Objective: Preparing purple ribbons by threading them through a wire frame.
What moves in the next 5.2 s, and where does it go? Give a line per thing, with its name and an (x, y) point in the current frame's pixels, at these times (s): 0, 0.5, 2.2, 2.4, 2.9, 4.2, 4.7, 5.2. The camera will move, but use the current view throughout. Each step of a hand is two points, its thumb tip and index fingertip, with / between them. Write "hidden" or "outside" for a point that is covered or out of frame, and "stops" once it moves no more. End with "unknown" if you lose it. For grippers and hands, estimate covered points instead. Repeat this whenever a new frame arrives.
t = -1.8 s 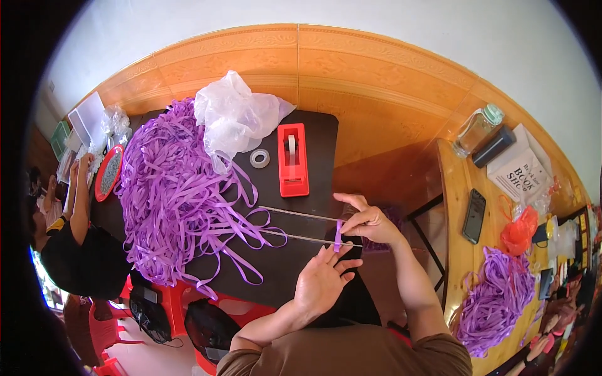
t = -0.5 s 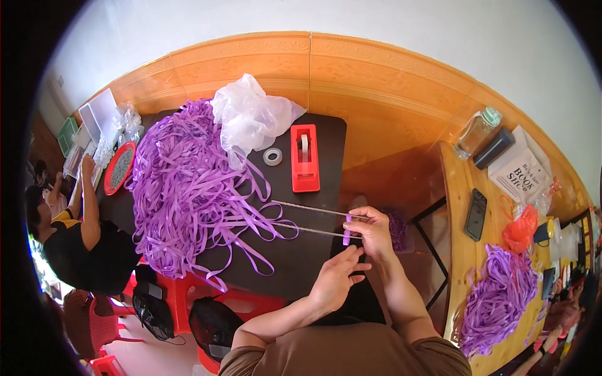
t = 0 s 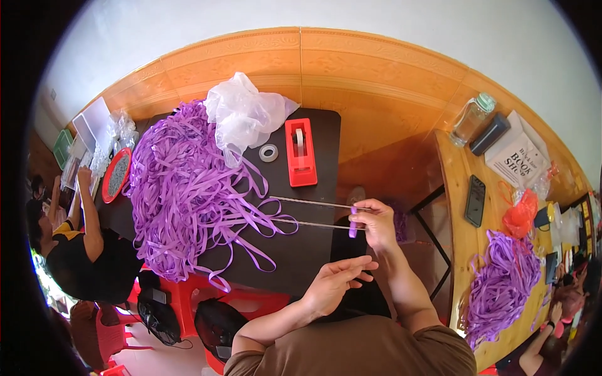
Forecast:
folded purple ribbon bundle: (353, 222) (419, 208) hidden hidden hidden hidden hidden hidden
purple ribbon loop: hidden hidden (347, 281) (394, 267) (362, 251) (361, 269) (363, 264) (369, 263)
left hand: (357, 268)/(369, 258) (371, 279)/(384, 273) (341, 290)/(341, 254) (362, 291)/(370, 294) (353, 257)/(365, 263) (357, 273)/(363, 264) (357, 279)/(357, 283) (361, 268)/(362, 266)
right hand: (354, 216)/(356, 205) (418, 204)/(420, 199) (395, 280)/(392, 277) (450, 239)/(447, 241) (397, 238)/(400, 226) (365, 274)/(366, 269) (367, 278)/(366, 275) (373, 269)/(374, 254)

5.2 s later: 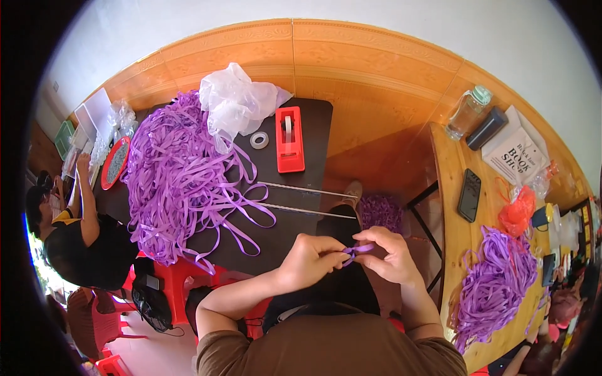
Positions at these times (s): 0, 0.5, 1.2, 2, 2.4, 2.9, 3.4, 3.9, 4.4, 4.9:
purple ribbon loop: (354, 251) (358, 253) (349, 235) (346, 223) (348, 223) (346, 221) (345, 220) (349, 217) (349, 218) (356, 234)
left hand: (345, 255)/(347, 253) (351, 269)/(360, 266) (346, 251)/(361, 234) (342, 214)/(333, 146) (346, 215)/(333, 146) (345, 206)/(339, 151) (330, 177)/(338, 162) (321, 182)/(323, 177) (309, 179)/(311, 172) (350, 237)/(351, 232)
right hand: (358, 258)/(358, 241) (367, 245)/(363, 236) (365, 236)/(364, 238) (351, 291)/(342, 280) (353, 294)/(343, 284) (355, 287)/(347, 277) (361, 275)/(356, 267) (382, 258)/(378, 253) (388, 254)/(388, 247) (377, 252)/(385, 229)

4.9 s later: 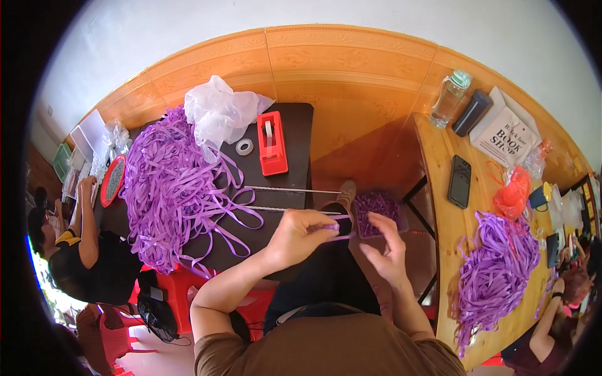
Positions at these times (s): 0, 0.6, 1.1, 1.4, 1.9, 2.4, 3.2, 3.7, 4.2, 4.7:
purple ribbon loop: (340, 228) (321, 259) (335, 247) (339, 238) (336, 238) (336, 225) (344, 252) (346, 256) (306, 220) (303, 236)
left hand: (334, 232)/(335, 227) (335, 254)/(343, 250) (334, 255)/(333, 260) (334, 232)/(333, 240) (340, 225)/(346, 232) (326, 220)/(340, 225) (345, 243)/(342, 256) (331, 243)/(334, 253) (164, 199)/(168, 192) (164, 223)/(167, 218)
right hand: (367, 246)/(372, 222) (345, 252)/(338, 243) (347, 254)/(340, 247) (352, 231)/(351, 224) (357, 226)/(359, 222) (358, 228)/(360, 229) (355, 248)/(352, 234) (366, 248)/(364, 239) (473, 216)/(472, 209) (474, 227)/(472, 223)

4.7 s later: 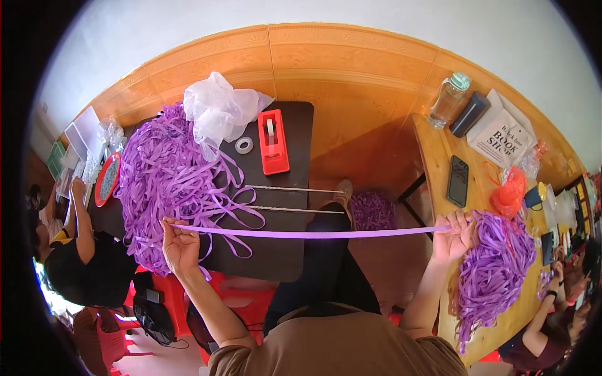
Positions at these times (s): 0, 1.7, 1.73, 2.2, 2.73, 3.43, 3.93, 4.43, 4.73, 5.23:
purple ribbon loop: (309, 235) (322, 232) (321, 232) (325, 239) (353, 245) (353, 252) (354, 251) (363, 244) (358, 238) (362, 209)
left hand: (161, 223)/(164, 218) (164, 224)/(170, 223) (164, 224)/(171, 222) (178, 226)/(178, 215) (342, 246)/(346, 244) (344, 250)/(347, 249) (343, 247)/(345, 243) (351, 264)/(359, 266) (351, 257)/(358, 258) (355, 243)/(358, 241)
right hand: (473, 225)/(471, 221) (450, 220)/(450, 221) (450, 220)/(450, 222) (458, 221)/(460, 222) (362, 253)/(366, 243) (358, 250)/(356, 248) (359, 246)/(357, 240) (376, 227)/(375, 220) (373, 216)/(372, 212) (374, 179)/(372, 176)

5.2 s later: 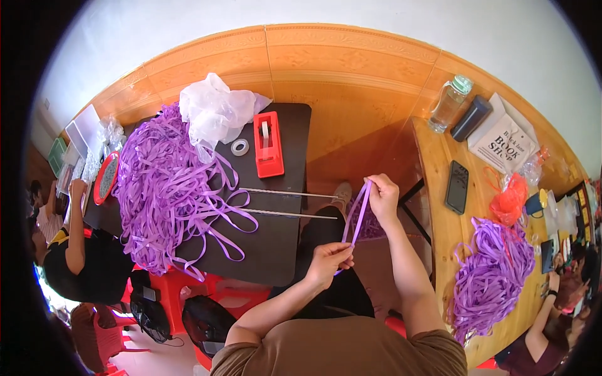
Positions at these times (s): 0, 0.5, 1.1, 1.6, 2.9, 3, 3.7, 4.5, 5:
purple ribbon loop: (357, 214) (347, 225) (336, 207) (320, 208) (317, 245) (317, 246) (316, 255) (314, 251) (314, 246)
left hand: (350, 249)/(353, 246) (348, 248)/(351, 243) (338, 227)/(342, 225) (322, 224)/(327, 222) (311, 306)/(317, 301) (310, 304)/(316, 299) (312, 284)/(314, 278) (298, 310)/(299, 312) (299, 303)/(302, 298)
right hand: (370, 184)/(369, 181) (357, 238)/(348, 230) (342, 187)/(339, 180) (315, 192)/(316, 187) (311, 303)/(308, 305) (311, 304)/(308, 305) (309, 313)/(310, 312) (313, 284)/(314, 286) (308, 304)/(308, 305)

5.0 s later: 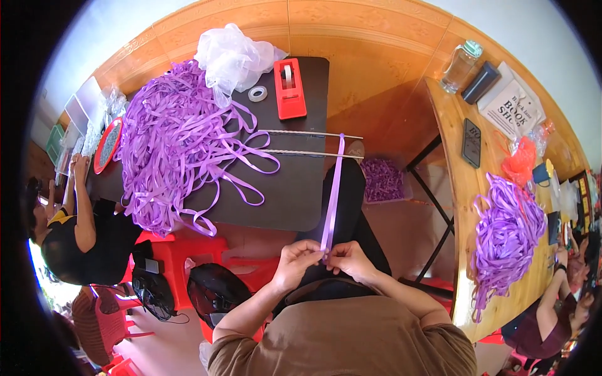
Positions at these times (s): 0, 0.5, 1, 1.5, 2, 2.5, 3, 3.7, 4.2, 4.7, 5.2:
purple ribbon loop: (334, 196) (334, 198) (336, 205) (340, 205) (337, 196) (338, 193) (345, 184) (335, 136) (338, 150) (341, 161) (342, 159)
left hand: (320, 257)/(322, 252) (325, 262)/(326, 256) (334, 230)/(331, 230) (341, 210)/(344, 208) (338, 211)/(342, 213) (338, 216)/(339, 218) (330, 215)/(341, 216) (350, 192)/(352, 183) (344, 163)/(339, 149) (338, 174)/(345, 171) (341, 182)/(348, 181)
right hand: (327, 260)/(327, 262) (327, 266)/(327, 268) (327, 271)/(326, 272) (338, 274)/(333, 274) (361, 195)/(358, 184) (344, 190)/(340, 185) (346, 179)/(346, 167) (344, 128)/(341, 133) (338, 149)/(335, 152) (343, 184)/(340, 191) (344, 209)/(343, 203)

